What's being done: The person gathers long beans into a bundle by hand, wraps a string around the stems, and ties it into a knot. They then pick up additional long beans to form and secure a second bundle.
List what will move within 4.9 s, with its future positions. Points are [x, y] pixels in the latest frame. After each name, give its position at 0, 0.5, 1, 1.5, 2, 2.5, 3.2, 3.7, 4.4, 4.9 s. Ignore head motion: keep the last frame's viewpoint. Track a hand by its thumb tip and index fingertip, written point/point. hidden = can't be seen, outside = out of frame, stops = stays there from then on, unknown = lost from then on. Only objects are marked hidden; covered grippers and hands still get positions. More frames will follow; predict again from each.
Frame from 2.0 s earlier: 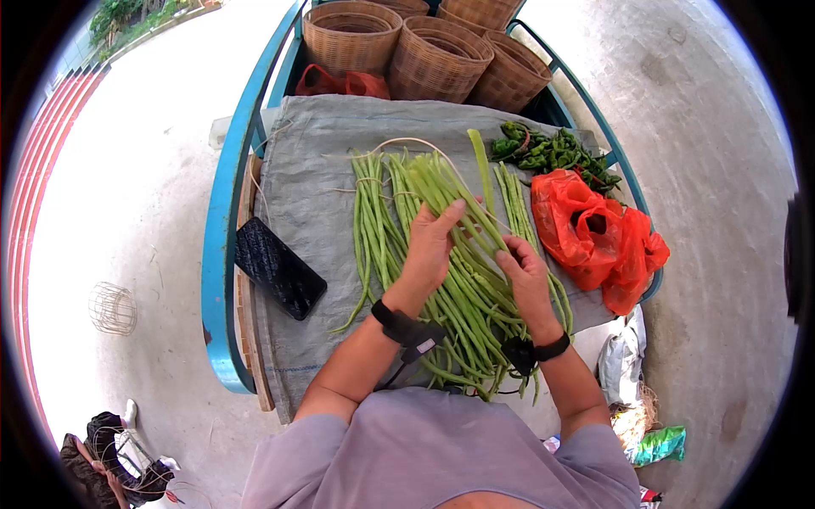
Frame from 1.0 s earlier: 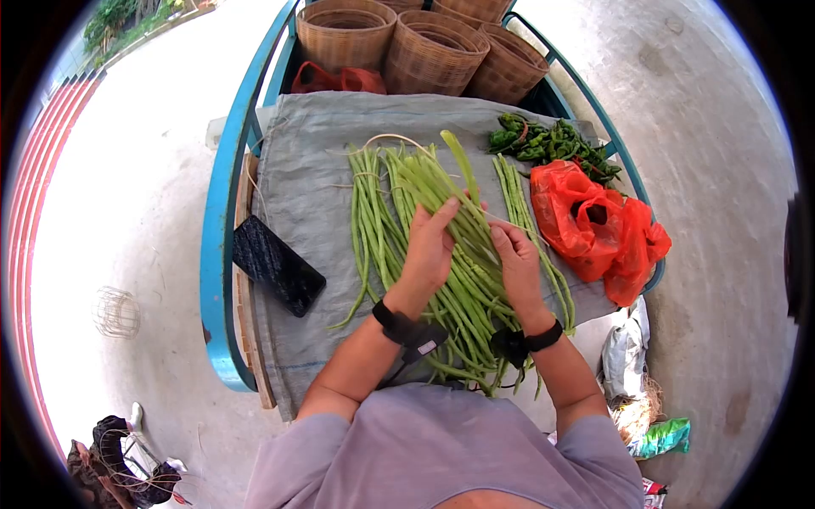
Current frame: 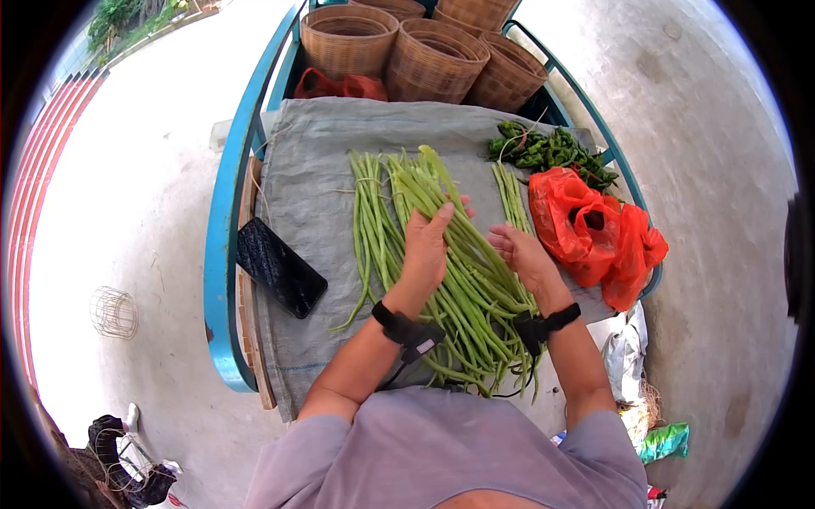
bundle of long beans: [469, 242] [468, 245] [470, 244] [467, 254] [473, 263] [470, 265] [468, 266] [468, 265] [472, 262] [476, 256]
small handful of long beans: [514, 206] [514, 206] [514, 206] [514, 206] [527, 237] [527, 243] [538, 245] [517, 251] [510, 253] [503, 258]
left hand: [447, 205]/[448, 191] [446, 204]/[443, 186] [448, 205]/[441, 195] [442, 199]/[446, 201] [445, 198]/[443, 218] [441, 204]/[438, 222] [445, 206]/[447, 194] [447, 214]/[448, 197] [462, 223]/[463, 201] [454, 216]/[457, 211]
right hand: [506, 223]/[490, 226] [480, 230]/[477, 232] [469, 261]/[469, 235] [464, 268]/[463, 240] [512, 243]/[534, 234] [516, 240]/[524, 241] [525, 253]/[527, 239] [505, 267]/[506, 250] [492, 262]/[495, 252] [499, 267]/[498, 260]

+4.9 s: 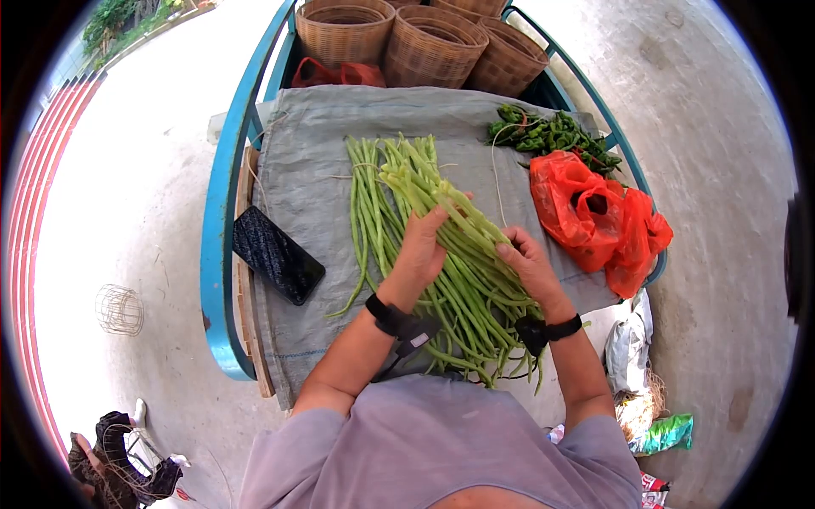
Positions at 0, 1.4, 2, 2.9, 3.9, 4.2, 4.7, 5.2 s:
bundle of long beans: [474, 239] [465, 233] [458, 236] [457, 237] [464, 246] [457, 253] [467, 302] [447, 256]
thin straw-colored string: [259, 183] [259, 183] [259, 183] [259, 183] [259, 183] [259, 183] [258, 190] [367, 56]
left hand: [449, 198]/[453, 194] [450, 196]/[454, 187] [449, 200]/[456, 192] [449, 200]/[458, 193] [458, 207]/[451, 205] [439, 217]/[438, 215] [427, 231]/[440, 220] [433, 221]/[432, 215]
right hand: [497, 250]/[496, 244] [472, 215]/[471, 201] [471, 203]/[472, 181] [458, 244]/[462, 201] [502, 224]/[506, 219] [444, 163]/[438, 149] [260, 201]/[258, 201] [375, 101]/[372, 95]

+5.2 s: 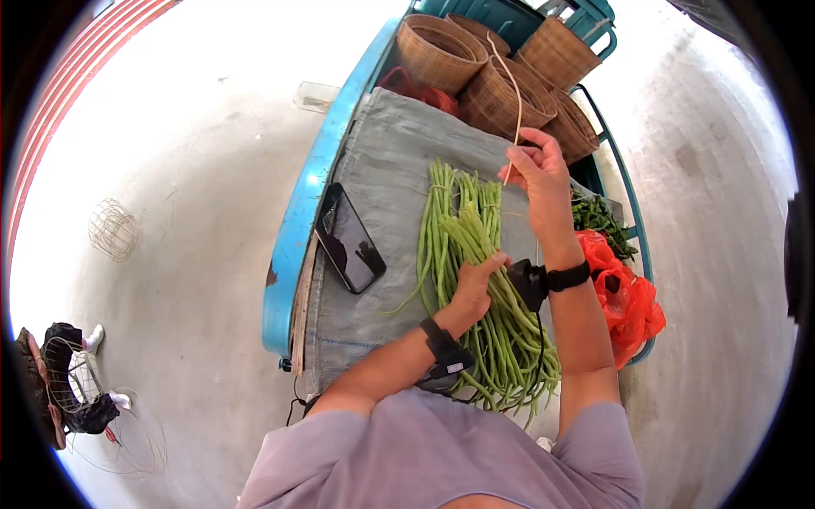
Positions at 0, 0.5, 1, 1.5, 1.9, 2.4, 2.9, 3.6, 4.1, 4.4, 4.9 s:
bundle of long beans: [502, 290] [520, 297] [519, 257] [529, 300] [520, 296] [510, 291] [511, 287] [515, 290] stops
thin straw-colored string: [520, 108] [543, 262] [522, 261] [502, 261] [518, 282] [509, 267] [520, 268] [523, 275] [519, 277] [515, 275] [524, 276]
left hand: [501, 257]/[498, 252] [522, 266]/[515, 240] [529, 266]/[537, 262] [506, 236]/[546, 276] [492, 229]/[541, 281] [476, 227]/[531, 258] [491, 229]/[530, 232] [513, 239]/[536, 231] [514, 236]/[538, 232] [514, 237]/[533, 230] [509, 234]/[528, 229]
right hand: [516, 147]/[511, 140] [563, 291]/[553, 283] [481, 292]/[483, 273] [532, 219]/[514, 224] [504, 222]/[489, 232] [530, 219]/[525, 224] [546, 254]/[546, 251] [546, 264]/[546, 264] [535, 245]/[526, 254] [526, 250]/[526, 259] [528, 262]/[529, 264]

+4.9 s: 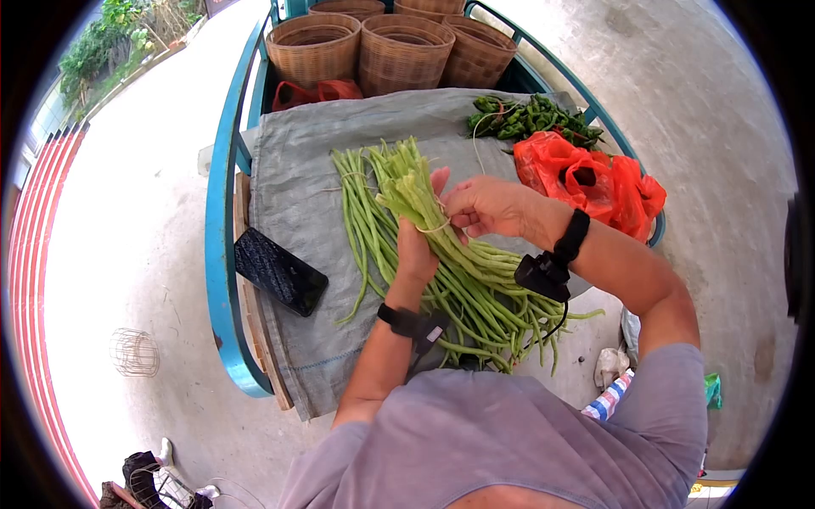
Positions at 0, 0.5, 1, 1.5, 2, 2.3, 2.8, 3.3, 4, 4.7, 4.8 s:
bundle of long beans: [452, 249] [455, 249] [463, 235] [464, 233] [475, 229] [479, 220] [500, 210] [494, 235] [498, 238] [495, 233] [494, 231]
bundle of long beans: [367, 232] [367, 232] [367, 232] [367, 232] [367, 232] [367, 232] [367, 232] [367, 232] [367, 232] [387, 242] [388, 239]
bundle of long beans: [398, 214] [398, 214] [398, 214] [398, 214] [398, 214] [398, 214] [398, 214] [398, 214] [398, 214] [427, 241] [426, 239]
bundle of long beans: hidden hidden hidden hidden hidden hidden [484, 203] [484, 203] [484, 203] [478, 240] [473, 236]
thin straw-colored string: [436, 229] [430, 227] [443, 203] [444, 205] [446, 190] [441, 177] [469, 141] [433, 165] stops
left hand: [409, 191]/[437, 172] [406, 195]/[437, 178] [405, 196]/[441, 180] [423, 210]/[418, 204] [428, 195]/[438, 201] [457, 179]/[438, 186] [467, 191]/[449, 167] [487, 242]/[480, 209] [407, 282]/[392, 256] [429, 266]/[402, 248] [436, 259]/[411, 244]
right hand: [444, 209]/[447, 211] [440, 211]/[436, 204] [478, 169]/[475, 175] [468, 162]/[467, 164] [476, 154]/[478, 155] [477, 161]/[469, 152] [486, 196]/[495, 174] [504, 207]/[508, 203] [532, 251]/[533, 237] [536, 286]/[543, 272] [537, 283]/[541, 272]

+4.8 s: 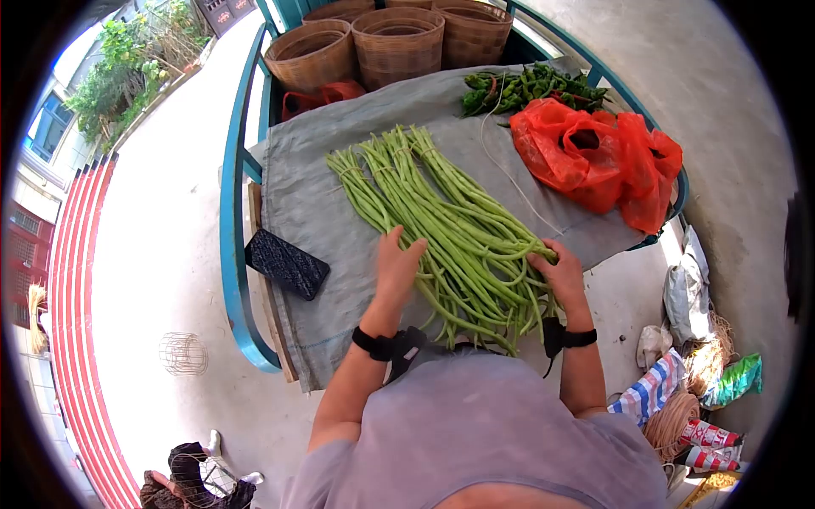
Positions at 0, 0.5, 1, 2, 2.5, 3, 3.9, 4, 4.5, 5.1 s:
bundle of long beans: [420, 221] [412, 202] stops
bundle of long beans: [450, 214] [417, 192] stops
thin straw-colored string: [425, 150] [425, 150] [425, 150] [429, 142] [412, 81] hidden hidden hidden hidden hidden
thin straw-colored string: [395, 147] [395, 147] [395, 147] [395, 147] [395, 147] [401, 141] [394, 140] [388, 145] [405, 147] [399, 47]
left hand: [421, 240]/[401, 228] [402, 245]/[390, 230] [431, 230]/[422, 203] [474, 214]/[466, 181] [474, 216]/[468, 181] [447, 214]/[438, 180] [444, 216]/[433, 187] stops
right hand: [532, 257]/[539, 245] [559, 261]/[565, 229] [489, 193]/[489, 176] [435, 142]/[437, 136] [450, 87]/[450, 93] [412, 140]/[409, 139] [396, 135]/[399, 127] [381, 129]/[383, 128] [413, 146]/[414, 141] [438, 43]/[441, 47]

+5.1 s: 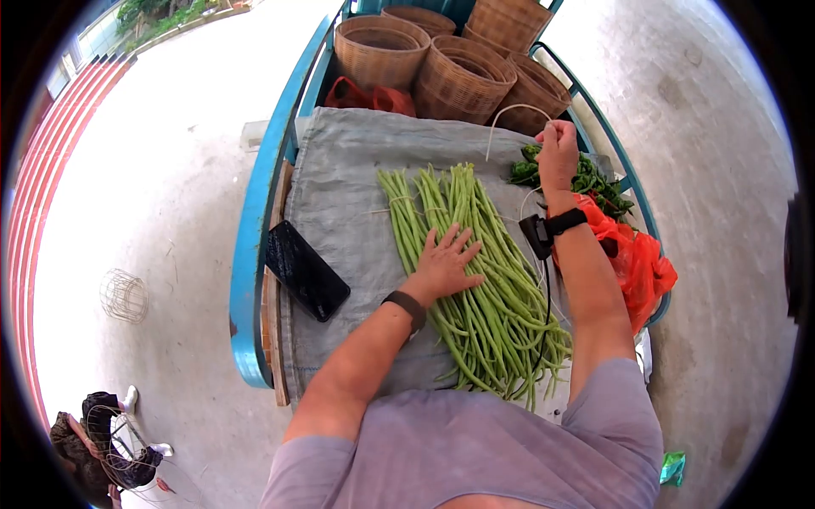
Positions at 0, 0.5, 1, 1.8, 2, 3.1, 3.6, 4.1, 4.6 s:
bundle of long beans: [442, 237] [442, 237] [442, 237] [448, 270] [452, 253] [456, 252] [453, 260] stops
thin straw-colored string: [516, 107] hidden hidden hidden hidden hidden [530, 245] stops
thin straw-colored string: [436, 210] [436, 210] [438, 208] [421, 205] [440, 204] [547, 133] [530, 224] hidden hidden
left hand: [481, 280]/[477, 242] [456, 268]/[445, 233] [453, 272]/[448, 241] [456, 234]/[428, 218] [452, 234]/[425, 222] [465, 238]/[432, 224] [419, 248]/[401, 226] [434, 264]/[425, 235] [433, 264]/[419, 233]
right hand: [551, 124]/[548, 127] [480, 214]/[478, 202] [438, 210]/[445, 207] [423, 213]/[423, 200] [453, 190]/[453, 185] [558, 165]/[552, 169] [538, 228]/[544, 220] [421, 199]/[421, 199] [411, 202]/[417, 203]

